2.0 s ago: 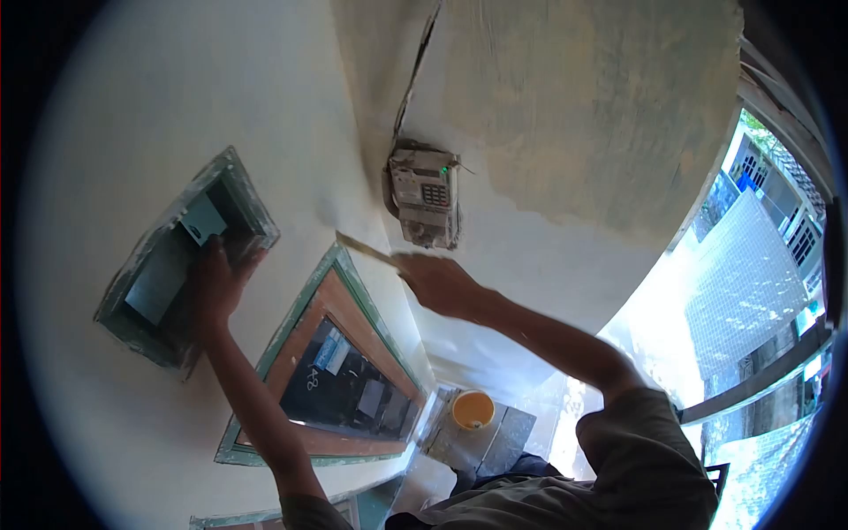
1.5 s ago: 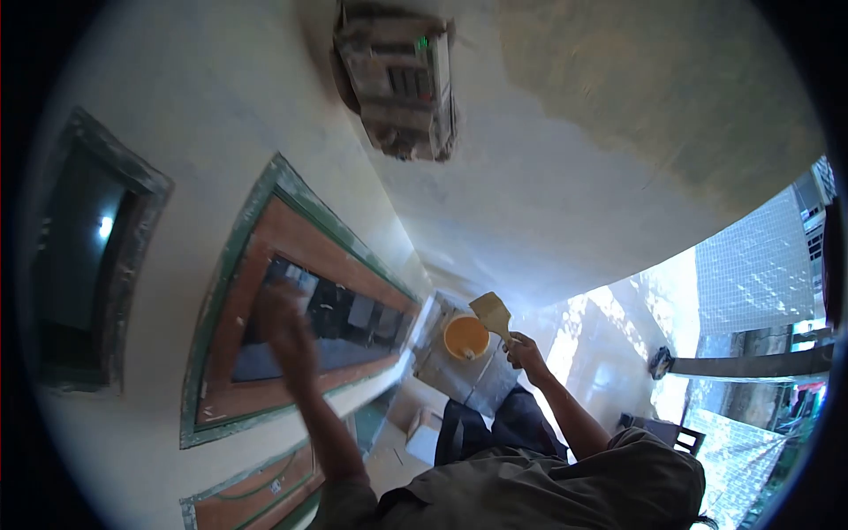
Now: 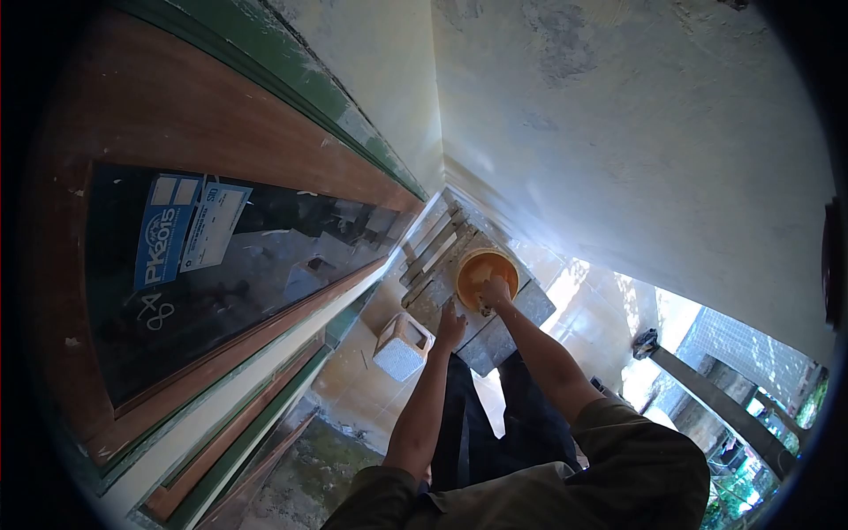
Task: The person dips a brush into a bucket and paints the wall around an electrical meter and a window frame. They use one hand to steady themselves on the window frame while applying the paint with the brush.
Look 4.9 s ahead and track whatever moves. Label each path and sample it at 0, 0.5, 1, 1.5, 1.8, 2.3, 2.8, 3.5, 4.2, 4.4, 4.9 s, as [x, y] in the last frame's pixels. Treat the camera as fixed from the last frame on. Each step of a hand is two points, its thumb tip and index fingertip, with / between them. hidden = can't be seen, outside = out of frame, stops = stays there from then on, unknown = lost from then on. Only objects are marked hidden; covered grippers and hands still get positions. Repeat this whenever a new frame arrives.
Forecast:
wide paintbrush with cream handle: [485, 274] [489, 285] [507, 303] [508, 301] [508, 302] [510, 302] [510, 304] [505, 301] [539, 302] [614, 285] hidden
left hand: [464, 316]/[452, 297] [465, 319]/[455, 296] [465, 317]/[459, 303] [464, 315]/[459, 302] [464, 315]/[459, 303] [466, 317]/[461, 304] [465, 316]/[458, 301] [466, 318]/[459, 303] [462, 316]/[452, 298] [408, 320]/[399, 299] unknown
right hand: [483, 279]/[487, 285] [495, 295]/[498, 298] [518, 333]/[519, 324] [518, 329]/[519, 320] [518, 330]/[519, 320] [520, 333]/[521, 325] [521, 332]/[521, 324] [521, 316]/[515, 336] [557, 327]/[541, 336] [628, 335]/[604, 345] unknown

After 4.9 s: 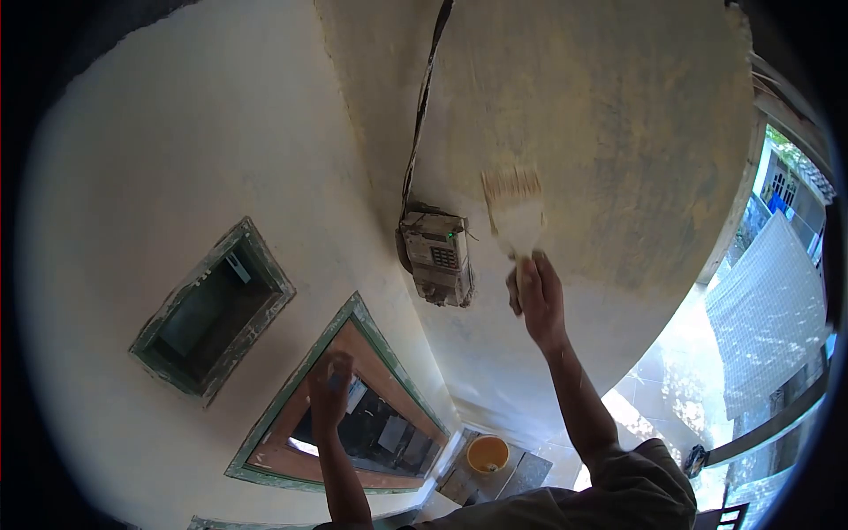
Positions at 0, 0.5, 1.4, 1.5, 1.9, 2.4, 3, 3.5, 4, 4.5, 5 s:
wide paintbrush with cream handle: [517, 220] [496, 139] [479, 115] [467, 102] [447, 72] [441, 88] [435, 221] [488, 57] [452, 118] [406, 231] [410, 85]
left hand: [352, 362]/[346, 361] [388, 99]/[378, 98] [432, 67]/[413, 70] [434, 65]/[415, 68] [433, 63]/[416, 65] [373, 76]/[376, 79] [256, 292]/[245, 294] [280, 293]/[250, 293] [274, 292]/[250, 291] stops
right hand: [529, 260]/[512, 264] [507, 189]/[499, 195] [488, 170]/[490, 167] [476, 156]/[480, 154] [449, 109]/[455, 110] [436, 131]/[435, 137] [442, 251]/[433, 268] [499, 112]/[509, 85] [456, 168]/[463, 158] [438, 233]/[448, 225] [434, 94]/[431, 86]

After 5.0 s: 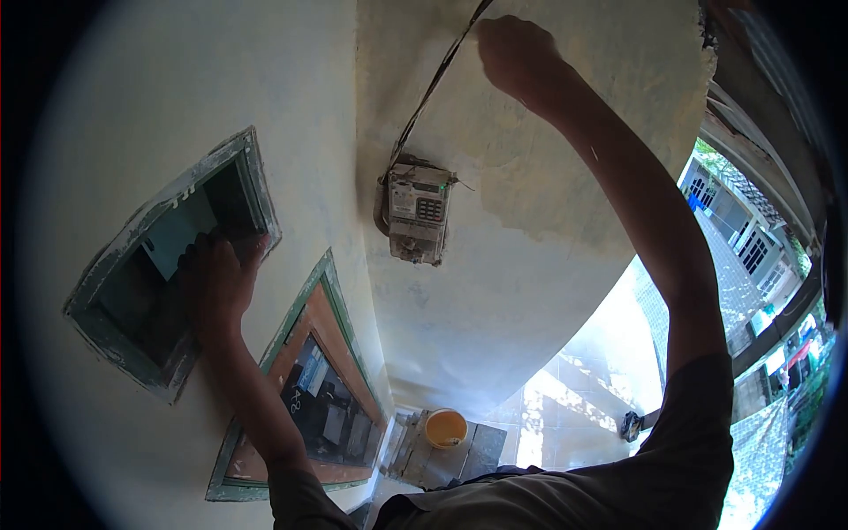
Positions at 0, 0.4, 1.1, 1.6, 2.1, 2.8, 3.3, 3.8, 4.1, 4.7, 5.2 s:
wide paintbrush with cream handle: [474, 36] [478, 114] [429, 146] [422, 151] [433, 149] [458, 144] [426, 142] [425, 152] [472, 157] [439, 154] [510, 164]
right hand: [497, 49]/[491, 42] [487, 164]/[488, 158] [444, 138]/[443, 118] [428, 134]/[428, 130] [439, 129]/[442, 131] [484, 142]/[501, 137] [453, 149]/[466, 157] [448, 156]/[462, 159] [500, 167]/[507, 170] [467, 163]/[476, 166] [538, 176]/[545, 183]

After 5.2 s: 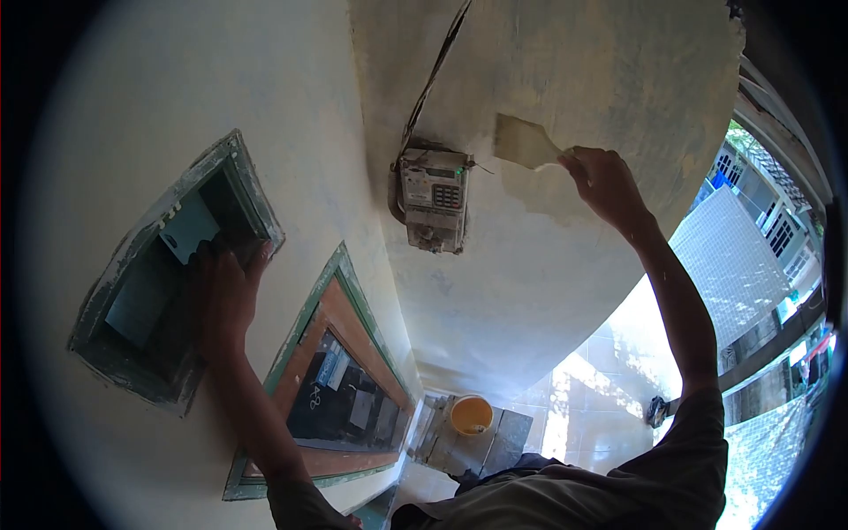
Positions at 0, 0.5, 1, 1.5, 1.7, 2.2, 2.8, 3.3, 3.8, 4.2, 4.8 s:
wide paintbrush with cream handle: [530, 144] [519, 138] [510, 87] [507, 125] [505, 124] [490, 167] [487, 238] [511, 142] [503, 189] [486, 255] [510, 139]
right hand: [562, 158]/[571, 165] [548, 150]/[559, 152] [541, 144]/[528, 108] [520, 170]/[524, 164] [519, 175]/[523, 176] [492, 213]/[495, 218] [487, 252]/[481, 263] [516, 162]/[511, 182] [498, 227]/[496, 238] [480, 272]/[475, 282] [509, 181]/[508, 195]

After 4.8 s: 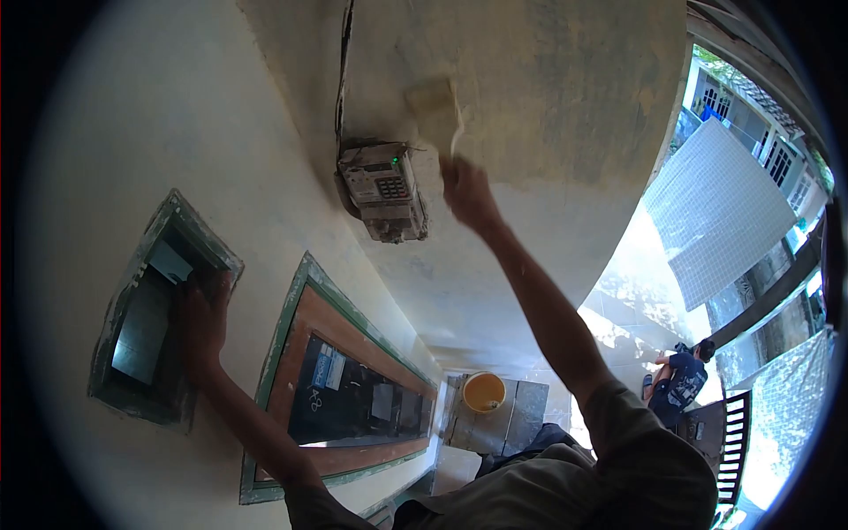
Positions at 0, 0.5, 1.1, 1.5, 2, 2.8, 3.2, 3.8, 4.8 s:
wide paintbrush with cream handle: [437, 117] [459, 273] [436, 144] [430, 59] [461, 247] [393, 50] outside outside [423, 39]
right hand: [443, 160]/[449, 173] [451, 283]/[451, 301] [436, 162]/[432, 187] [431, 104]/[433, 132] [461, 269]/[458, 286] [401, 21]/[400, 24] outside outside [434, 103]/[437, 79]

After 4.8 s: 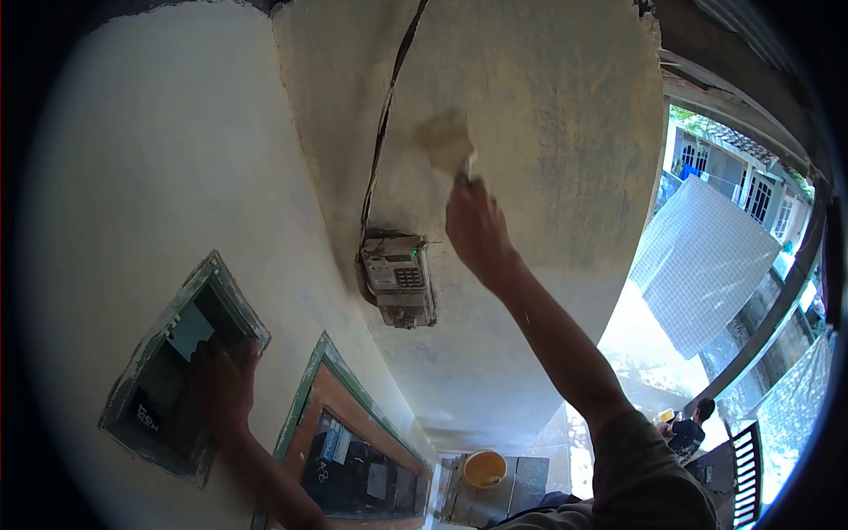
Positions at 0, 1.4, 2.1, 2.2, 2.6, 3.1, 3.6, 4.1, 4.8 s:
wide paintbrush with cream handle: [450, 146] [460, 139] [456, 75] [473, 79] [453, 58] [422, 48] [415, 62] [411, 94] [419, 235]
right hand: [458, 205]/[460, 183] [483, 185]/[489, 155] [501, 92]/[498, 68] [513, 107]/[511, 86] [466, 102]/[471, 96] [424, 97]/[421, 90] [414, 98]/[411, 97] [406, 133]/[399, 148] [426, 278]/[417, 282]

